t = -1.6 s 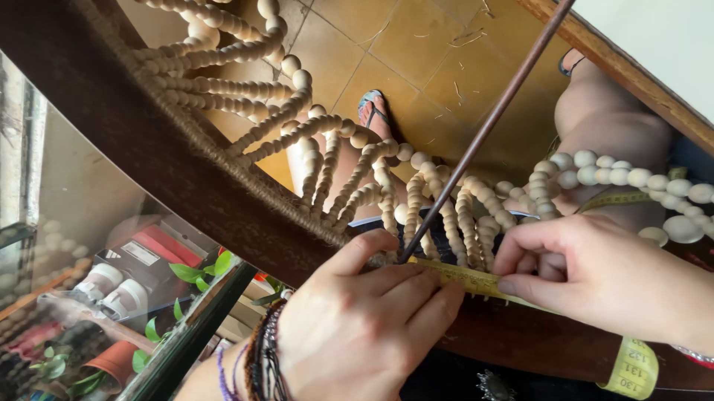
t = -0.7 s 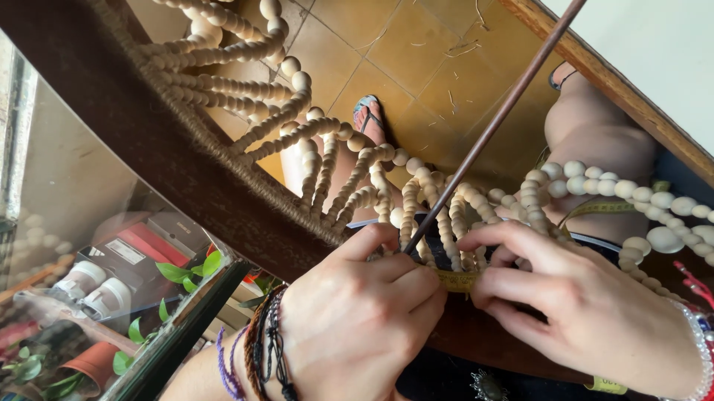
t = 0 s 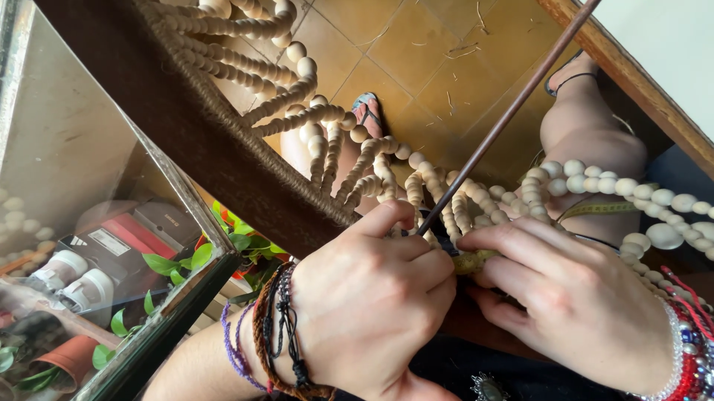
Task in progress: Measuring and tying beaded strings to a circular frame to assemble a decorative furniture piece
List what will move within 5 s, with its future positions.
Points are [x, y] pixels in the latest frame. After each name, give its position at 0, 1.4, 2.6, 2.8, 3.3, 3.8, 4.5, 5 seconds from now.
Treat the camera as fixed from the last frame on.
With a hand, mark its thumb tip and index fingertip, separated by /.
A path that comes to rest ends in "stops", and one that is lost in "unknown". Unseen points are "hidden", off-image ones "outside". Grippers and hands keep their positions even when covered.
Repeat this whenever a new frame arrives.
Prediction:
yellow measuring tape: [469, 263] [480, 270] [470, 263] [472, 263] [477, 264] [476, 266] [492, 273] [550, 281]
left hand: outside/[433, 301] [474, 382]/[436, 292] [479, 395]/[446, 296] [475, 392]/[446, 298] [473, 393]/[447, 297] outside/[445, 295] outside/[447, 296] [558, 315]/[549, 271]
right hand: [484, 286]/[482, 274] [525, 291]/[507, 291] [488, 289]/[484, 277] [491, 291]/[490, 281] [485, 292]/[486, 276] [488, 290]/[485, 280] [510, 292]/[503, 282] [562, 272]/[545, 266]

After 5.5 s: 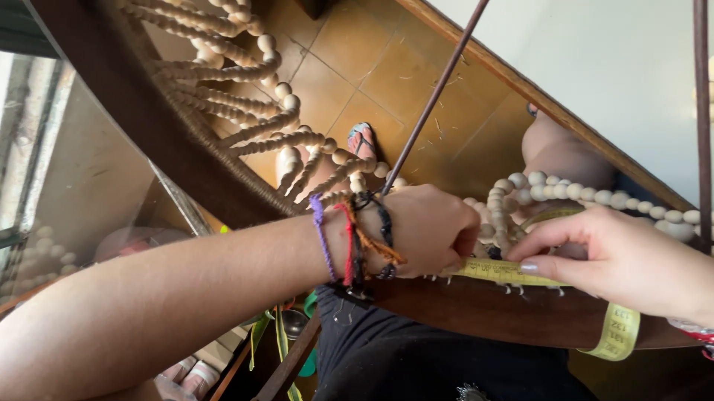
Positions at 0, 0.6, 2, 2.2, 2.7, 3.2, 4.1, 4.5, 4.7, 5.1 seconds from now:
yellow measuring tape: [491, 271] [482, 276] [579, 296] [637, 325] [633, 256] [547, 326] [530, 306] [541, 319] [546, 341] [558, 341]
left hand: [457, 262]/[460, 257] [451, 256]/[458, 259] [532, 312]/[553, 288] [657, 317]/[643, 298] [622, 234]/[623, 251] [627, 233]/[634, 240] [557, 201]/[573, 204] [630, 236]/[636, 241] [628, 240]/[626, 231] [616, 280]/[632, 234]
right hand: [529, 267]/[502, 261] [516, 277]/[511, 276] [624, 310]/[596, 268] [676, 361]/[616, 349] outside outside outside outside outside outside

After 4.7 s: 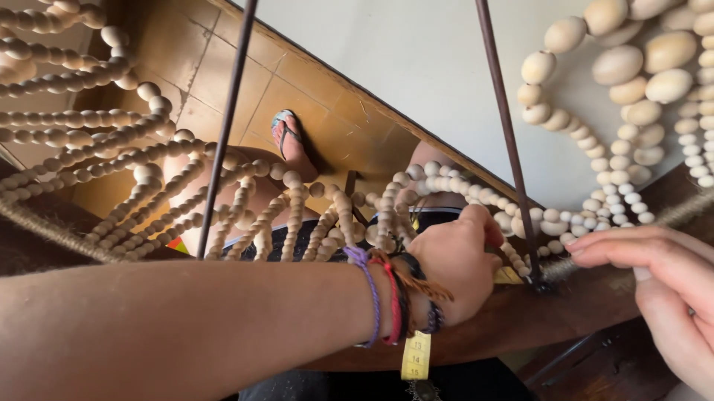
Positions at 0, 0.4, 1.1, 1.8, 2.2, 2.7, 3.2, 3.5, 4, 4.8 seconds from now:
yellow measuring tape: [416, 354] [418, 359] [458, 299] [451, 273] [455, 279] [458, 286] [451, 291] [452, 287] [448, 296] [437, 308]
left hand: [491, 245]/[487, 238] [485, 282]/[497, 237] [425, 300]/[419, 297] [441, 243]/[428, 258] [435, 261]/[415, 261] [427, 289]/[406, 279] [417, 295]/[400, 281] [419, 290]/[410, 276] [421, 340]/[418, 325] [379, 363]/[388, 337]
right hand: [644, 264]/[579, 258] [599, 296]/[533, 273] [554, 295]/[507, 269] outside/[501, 264] outside/[505, 262] [515, 394]/[506, 266] [548, 316]/[487, 269] [555, 321]/[483, 276] [510, 376]/[476, 280] [497, 373]/[471, 293]

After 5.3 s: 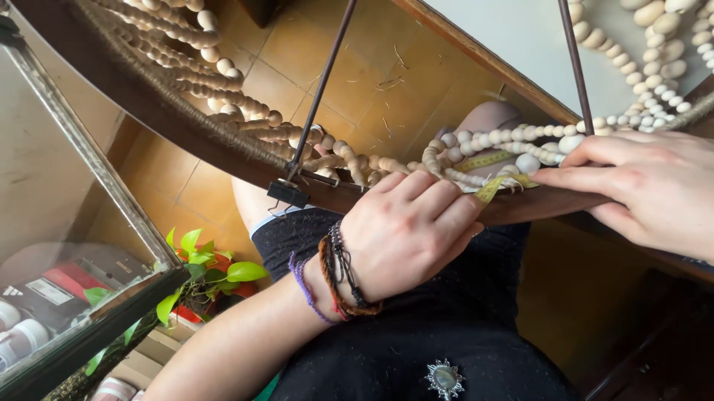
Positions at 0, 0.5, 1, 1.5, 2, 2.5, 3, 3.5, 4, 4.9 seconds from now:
yellow measuring tape: [496, 185] [498, 183] [554, 155] [533, 162] [547, 161] [514, 105] [510, 101] [507, 104] [549, 159] [537, 157]
left hand: [483, 221]/[473, 202] [479, 202]/[474, 191] [510, 160]/[517, 149] [524, 142]/[512, 165] [529, 153]/[526, 178] [541, 151]/[531, 174] [549, 125]/[542, 161] [547, 140]/[539, 168] [518, 160]/[513, 168] [529, 152]/[519, 177]
right hand: [589, 199]/[535, 170] [603, 212]/[533, 174] [597, 202]/[536, 164] [586, 212]/[535, 163] [578, 189]/[547, 156] [583, 191]/[550, 156] [583, 184]/[553, 164] [580, 185]/[555, 168] [584, 205]/[544, 161] [579, 180]/[548, 154]

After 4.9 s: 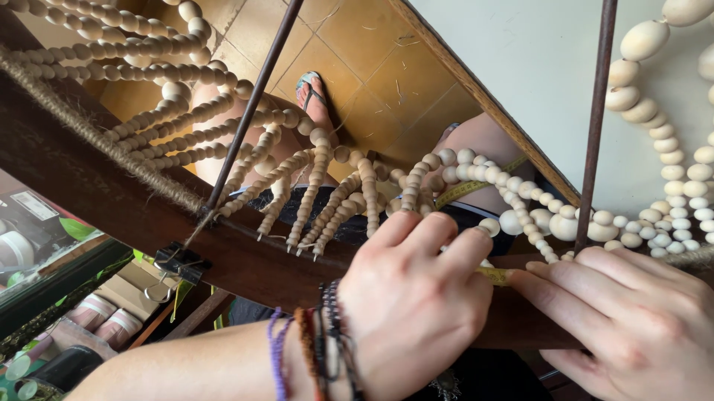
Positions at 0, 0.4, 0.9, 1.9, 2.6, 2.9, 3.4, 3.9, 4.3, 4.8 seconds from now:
yellow measuring tape: [492, 275] [471, 192] [498, 276] [505, 275] [513, 275] [514, 275] [463, 196] [498, 276] [474, 193] [469, 194]
left hand: [478, 279]/[456, 305] [497, 271]/[477, 301] [472, 266]/[457, 288] [466, 271]/[451, 289] [494, 272]/[471, 293] [499, 281]/[471, 296] [502, 275]/[478, 296] [486, 276]/[467, 286] [502, 271]/[479, 287] [501, 268]/[477, 286]
right hand: [533, 312]/[510, 268] [531, 314]/[514, 274] [526, 322]/[505, 268] [530, 330]/[497, 269] [528, 311]/[505, 276] [520, 312]/[502, 279] [533, 314]/[509, 269] [527, 319]/[505, 265] stops

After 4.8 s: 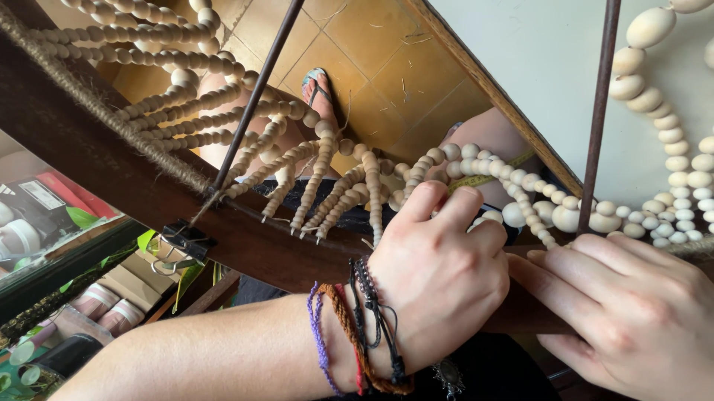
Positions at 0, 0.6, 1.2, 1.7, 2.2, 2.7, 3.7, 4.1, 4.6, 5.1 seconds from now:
yellow measuring tape: [473, 182] [481, 261] [444, 263] [432, 259] [431, 256] [438, 254] [497, 257] [494, 248] [487, 252] [498, 255]
left hand: [503, 255]/[478, 272] [443, 239]/[434, 245] [365, 269]/[386, 257] [353, 260]/[377, 260] [358, 258]/[360, 269] [370, 260]/[410, 220] [461, 241]/[464, 247] [443, 244]/[436, 258] [441, 254]/[438, 258] [460, 251]/[451, 265]
right hand: [524, 302]/[509, 258] [508, 322]/[509, 256] [508, 251]/[456, 224] [467, 255]/[451, 250] [466, 252]/[454, 245] [469, 259]/[462, 242] [526, 253]/[518, 244] [529, 247]/[527, 236] [517, 248]/[518, 242] [514, 253]/[511, 239]

